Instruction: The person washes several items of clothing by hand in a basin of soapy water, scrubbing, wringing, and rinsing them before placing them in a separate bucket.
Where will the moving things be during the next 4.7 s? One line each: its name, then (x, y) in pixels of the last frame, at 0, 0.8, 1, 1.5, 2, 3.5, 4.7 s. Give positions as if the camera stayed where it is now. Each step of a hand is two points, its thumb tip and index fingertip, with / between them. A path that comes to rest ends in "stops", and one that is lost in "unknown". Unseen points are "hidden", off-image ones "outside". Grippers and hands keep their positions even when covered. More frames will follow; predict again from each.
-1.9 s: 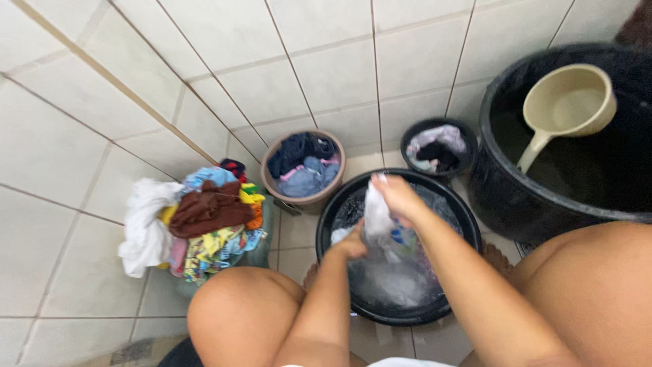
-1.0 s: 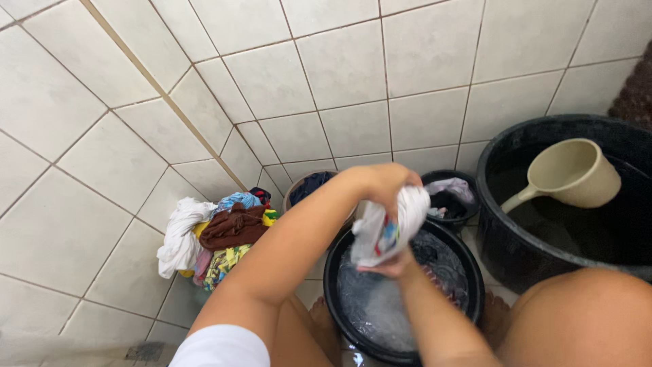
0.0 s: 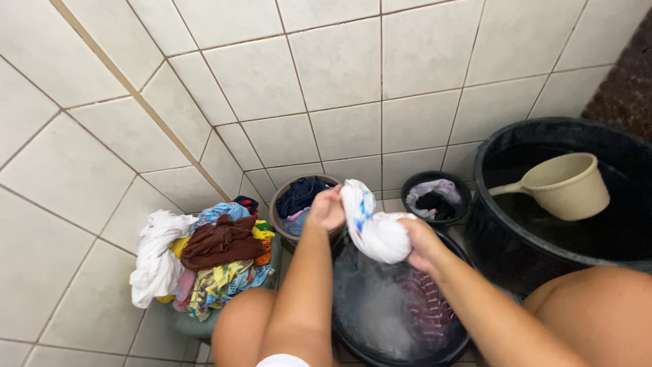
white shirt with colorful print: (373, 226) (375, 230) (371, 218) (368, 196) (380, 189) (386, 205) (377, 190)
left hand: (340, 192)/(356, 186) (378, 204)/(367, 204) (345, 188)/(357, 182) (362, 176)/(369, 166) (396, 198)/(398, 195) (381, 209)/(391, 197) (396, 207)/(395, 212)
right hand: (392, 220)/(379, 214) (376, 264)/(369, 258) (391, 217)/(384, 211) (403, 223)/(389, 216) (372, 234)/(365, 236) (427, 188)/(416, 199) (365, 269)/(362, 261)

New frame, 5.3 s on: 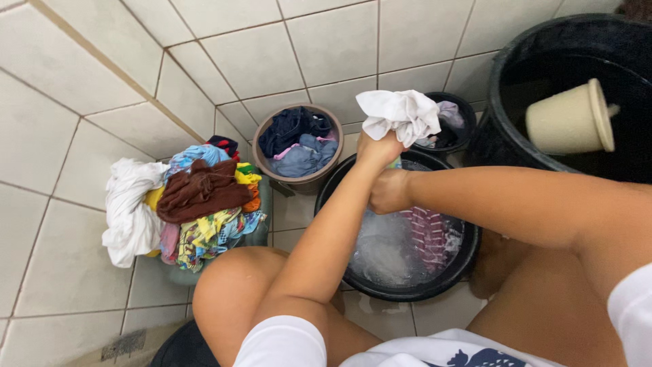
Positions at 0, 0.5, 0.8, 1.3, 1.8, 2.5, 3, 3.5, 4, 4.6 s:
white shirt with colorful print: (397, 124) (318, 107) (204, 135) (38, 161) (136, 198) (127, 203) stops
plain white garment: (383, 250) (383, 250) (383, 250) (383, 250) (383, 250) (383, 250) (383, 250) (386, 273) (375, 219) (381, 208)
maroon striped garment: (429, 236) (429, 236) (429, 236) (429, 236) (429, 236) (429, 236) (409, 250) (384, 200) (412, 255) (412, 255)
left hand: (408, 135)/(399, 131) (268, 91)/(280, 83) (164, 126)/(174, 106) (4, 207)/(35, 176) (122, 211)/(147, 193) (304, 152)/(319, 159) (398, 273)/(389, 247) (381, 258)/(377, 251) (350, 224)/(346, 221) (393, 242)/(368, 217)
right hand: (384, 202)/(381, 196) (383, 74)/(366, 83) (287, 127)/(284, 155) (34, 123)/(75, 85) (147, 207)/(130, 180) (313, 167)/(306, 169) (392, 232)/(395, 231) (398, 244)/(390, 241) (401, 231)/(401, 217) (391, 188)/(383, 188)

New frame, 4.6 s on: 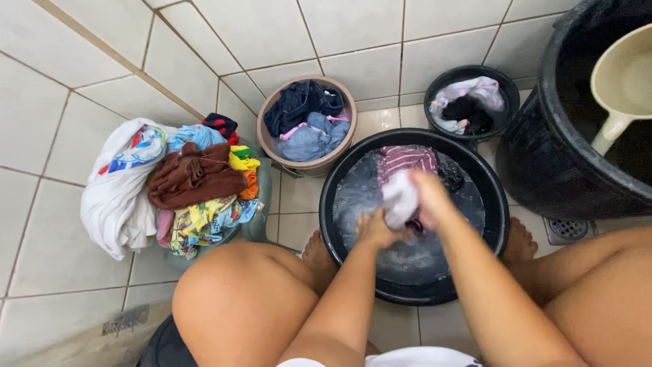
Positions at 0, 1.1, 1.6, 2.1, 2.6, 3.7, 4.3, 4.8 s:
plain white garment: (399, 200) (395, 180) (397, 229) (427, 121) (401, 151) (403, 157) (403, 162) (393, 129)
left hand: (409, 239)/(383, 207) (389, 170)/(386, 167) (393, 257)/(376, 224) (403, 188)/(394, 170) (428, 158)/(443, 95) (392, 126)/(394, 110) (416, 170)/(404, 164) (394, 112)/(381, 98)
right hand: (413, 177)/(403, 177) (397, 191)/(401, 171) (404, 227)/(407, 213) (467, 86)/(472, 72) (436, 139)/(409, 153) (438, 156)/(406, 159) (390, 226)/(376, 221) (405, 168)/(422, 100)

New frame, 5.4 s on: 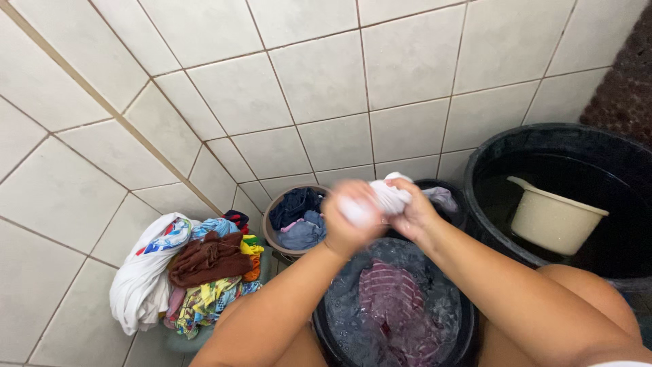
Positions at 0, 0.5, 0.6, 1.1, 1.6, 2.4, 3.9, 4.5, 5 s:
plain white garment: (379, 199) (350, 230) (360, 213) (342, 202) (329, 193) (138, 279) (117, 275) stops
maroon striped garment: (393, 306) (393, 306) (393, 306) (393, 306) (393, 306) hidden (394, 298) (391, 286) (387, 258)
left hand: (378, 209)/(361, 199) (371, 177)/(371, 191) (388, 196)/(381, 209) (393, 250)/(391, 247) (312, 187)/(312, 184) (123, 296)/(123, 305) (359, 288)/(355, 290) (384, 281)/(389, 284) (356, 272)/(345, 269)
right hand: (387, 182)/(383, 181) (340, 228)/(337, 222) (340, 256)/(335, 253) (351, 303)/(345, 297) (331, 200)/(346, 166) (150, 298)/(144, 273) (418, 268)/(419, 258) (382, 294)/(383, 284) (404, 231)/(409, 226)

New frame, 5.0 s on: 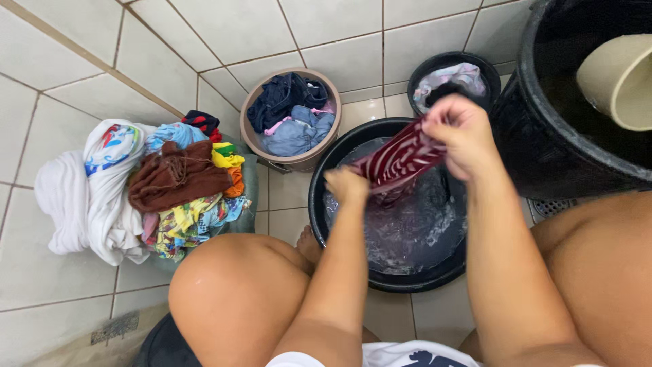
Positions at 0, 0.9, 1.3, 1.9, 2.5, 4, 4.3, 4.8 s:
maroon striped garment: (397, 161) (391, 210) (394, 192) (400, 202) (401, 151) (376, 167) (386, 162) (413, 175)
left hand: (356, 174)/(343, 172) (343, 204)/(341, 175) (401, 149)/(389, 135) (384, 237)/(383, 215) (400, 206)/(388, 180) (325, 133)/(353, 124) (356, 129)/(368, 131) (439, 169)/(432, 170)
right hand: (425, 127)/(433, 120) (425, 187)/(422, 190) (389, 162)/(403, 125) (398, 224)/(404, 220) (464, 94)/(437, 101) (408, 157)/(389, 153) (415, 146)/(411, 145) (388, 230)/(387, 229)

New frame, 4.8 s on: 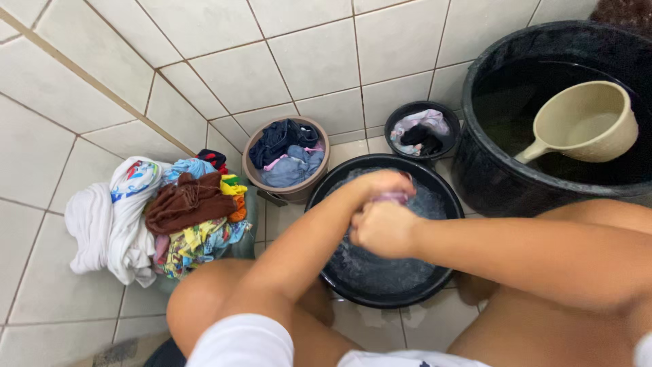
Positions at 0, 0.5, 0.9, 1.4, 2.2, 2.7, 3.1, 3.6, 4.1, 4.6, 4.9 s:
maroon striped garment: (392, 198) (364, 155) (391, 159) (348, 133) (294, 120) (263, 113) (19, 174) (78, 210) (81, 219) stops
black garment: hidden hidden (390, 215) (390, 215) (390, 215) (390, 215) hidden hidden hidden (387, 266) (387, 233)
left hand: (413, 193)/(408, 194) (362, 143)/(351, 133) (393, 197)/(392, 194) (352, 95)/(364, 102) (386, 204)/(383, 203) (250, 120)/(258, 97) (18, 225)/(7, 193) (74, 237)/(83, 251) (241, 140)/(247, 140) (370, 257)/(371, 257) (370, 230)/(367, 223)
right hand: (371, 239)/(370, 239) (360, 182)/(369, 131) (373, 133)/(363, 143) (338, 137)/(340, 123) (344, 251)/(342, 244) (302, 97)/(286, 78) (42, 137)/(57, 104) (130, 203)/(139, 202) (318, 192)/(317, 191) (383, 249)/(382, 250) (385, 200)/(388, 196)

